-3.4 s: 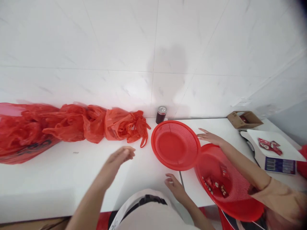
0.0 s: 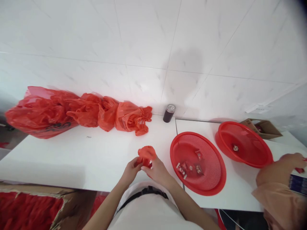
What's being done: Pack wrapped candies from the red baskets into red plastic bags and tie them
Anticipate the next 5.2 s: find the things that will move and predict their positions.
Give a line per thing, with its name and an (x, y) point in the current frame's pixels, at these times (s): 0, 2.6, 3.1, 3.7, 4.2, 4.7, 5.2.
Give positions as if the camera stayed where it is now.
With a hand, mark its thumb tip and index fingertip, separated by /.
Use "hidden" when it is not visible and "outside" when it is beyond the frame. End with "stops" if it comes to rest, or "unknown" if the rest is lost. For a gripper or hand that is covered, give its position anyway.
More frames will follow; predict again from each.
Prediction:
small red plastic bag: (146, 156) (145, 170) (147, 164) (148, 169) stops
handful of wrapped candies: (182, 170) (182, 170) (167, 166) (149, 161) (155, 159) (150, 163) (152, 162)
left hand: (145, 164)/(146, 161) (133, 166)/(134, 154) (136, 161)/(134, 152) (141, 163)/(138, 152) (139, 162)/(136, 152) stops
right hand: (146, 166)/(144, 152) (185, 158)/(186, 151) unknown

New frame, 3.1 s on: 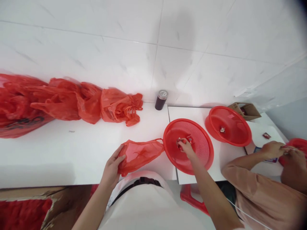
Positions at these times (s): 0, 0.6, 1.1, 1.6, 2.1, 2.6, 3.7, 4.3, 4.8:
handful of wrapped candies: (160, 154) (142, 153) (147, 151) (143, 154) (144, 154) (144, 154) (138, 155) stops
red and white wrapped candy: (190, 140) (190, 140) (190, 140) (190, 140) (190, 140) (190, 140) (185, 152) (163, 148) (134, 161)
left hand: (126, 154)/(124, 145) (132, 156)/(129, 144) (130, 154)/(127, 144) (130, 155)/(126, 144) (130, 156)/(126, 144) (130, 156)/(126, 144) (130, 154)/(126, 144) (129, 154)/(126, 144) (125, 157)/(114, 149)

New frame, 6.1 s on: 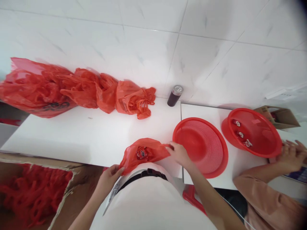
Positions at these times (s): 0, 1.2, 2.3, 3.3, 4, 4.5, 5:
small red plastic bag: (144, 154) (138, 158) (141, 160) (145, 150) (142, 147) (76, 129) (60, 136)
right hand: (167, 147)/(165, 147) (139, 164)/(131, 165) (144, 152)/(145, 157) (165, 135)/(166, 141) (158, 142)/(158, 142) (166, 141)/(165, 142) (155, 144)/(155, 146)

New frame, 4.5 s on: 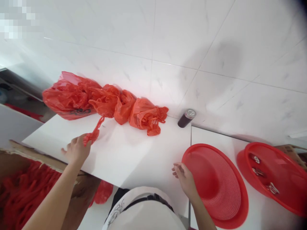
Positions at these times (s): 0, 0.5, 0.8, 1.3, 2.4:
small red plastic bag: (92, 135) (78, 140) stops
small red plastic bag: (153, 128) (154, 128) (159, 142) (151, 156) (150, 163)
left hand: (93, 141)/(90, 136) (152, 133)/(151, 134) (153, 146)/(153, 146) (137, 167)/(133, 168) (127, 154)/(129, 155)
right hand: (176, 166)/(174, 167) (165, 168)/(163, 169) (175, 163)/(174, 161) (172, 155)/(170, 155) (166, 164)/(169, 155)

